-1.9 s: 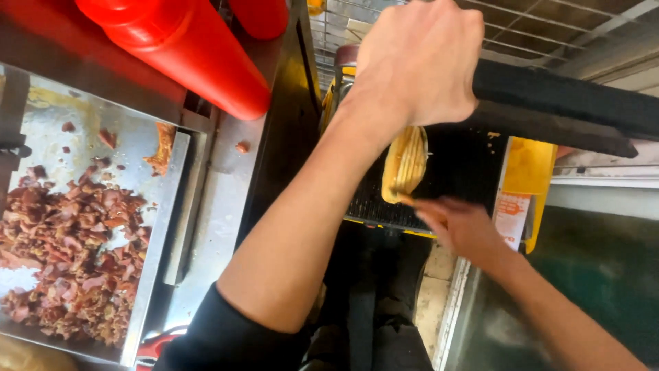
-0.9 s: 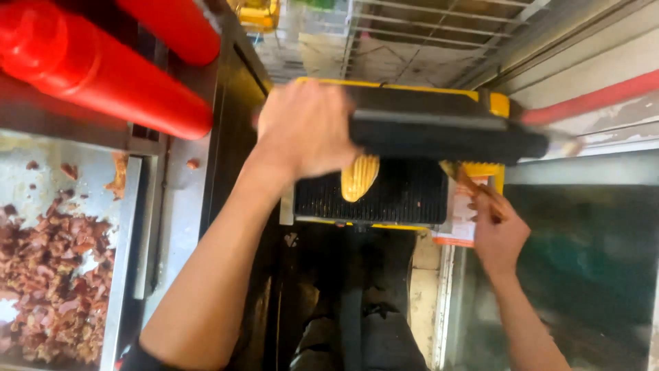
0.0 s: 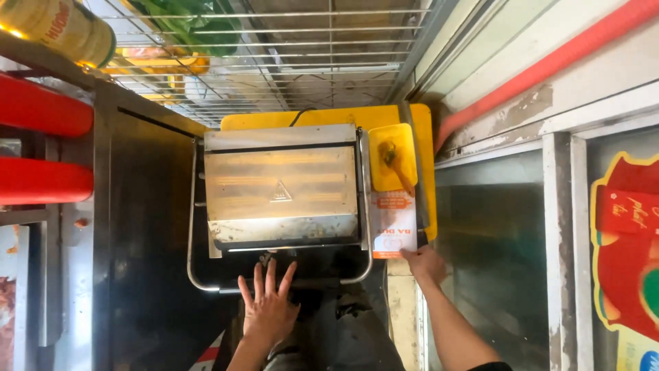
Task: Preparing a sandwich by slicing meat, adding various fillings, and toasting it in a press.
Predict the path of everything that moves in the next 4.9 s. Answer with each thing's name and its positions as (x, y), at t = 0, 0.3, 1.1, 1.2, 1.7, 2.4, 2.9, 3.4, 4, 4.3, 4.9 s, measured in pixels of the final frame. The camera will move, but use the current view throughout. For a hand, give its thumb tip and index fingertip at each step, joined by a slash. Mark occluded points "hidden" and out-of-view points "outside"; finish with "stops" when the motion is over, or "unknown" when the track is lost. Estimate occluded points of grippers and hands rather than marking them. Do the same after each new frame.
white and orange paper bag: (394, 225) (399, 229) (366, 343) (351, 351) outside outside outside outside outside (249, 345) (260, 312)
metal tongs: hidden hidden hidden hidden hidden hidden outside outside outside (261, 336) (345, 350)
left hand: (300, 305)/(292, 262) (306, 308)/(292, 262) (353, 351)/(367, 339) (335, 360)/(348, 348) (300, 370)/(306, 357) (243, 354)/(248, 365) outside outside outside (249, 329)/(243, 323) (260, 298)/(254, 289)
right hand: (399, 250)/(412, 253) (415, 251)/(417, 255) (409, 280)/(399, 276) (400, 255)/(391, 255) (398, 239)/(396, 246) (307, 278)/(315, 275) outside outside outside (305, 324)/(296, 313) (360, 358)/(348, 362)

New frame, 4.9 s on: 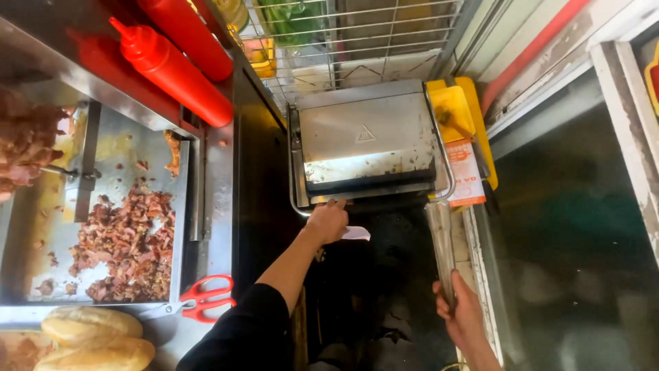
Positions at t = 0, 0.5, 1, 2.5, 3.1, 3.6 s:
steel sandwich press lid: (366, 141) (367, 143) (368, 144) (366, 141) (369, 123) (378, 86)
white and orange paper bag: (354, 234) (349, 232) (354, 233) (351, 231) (345, 188) (342, 116)
metal tongs: (443, 253) (437, 258) (433, 268) (422, 259) (418, 246) (369, 189)
left hand: (348, 230)/(340, 226) (368, 226)/(337, 236) (369, 226)/(337, 239) (349, 230)/(340, 230) (351, 184)/(324, 181) (330, 117)/(309, 118)
right hand: (454, 272)/(441, 280) (442, 274)/(431, 273) (439, 284)/(428, 282) (428, 275)/(419, 273) (425, 261)/(418, 257) (378, 205)/(378, 202)

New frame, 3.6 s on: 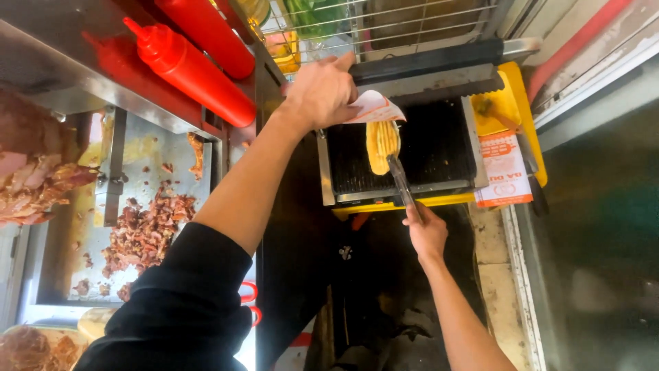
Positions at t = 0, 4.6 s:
steel sandwich press lid: (412, 74) (329, 152)

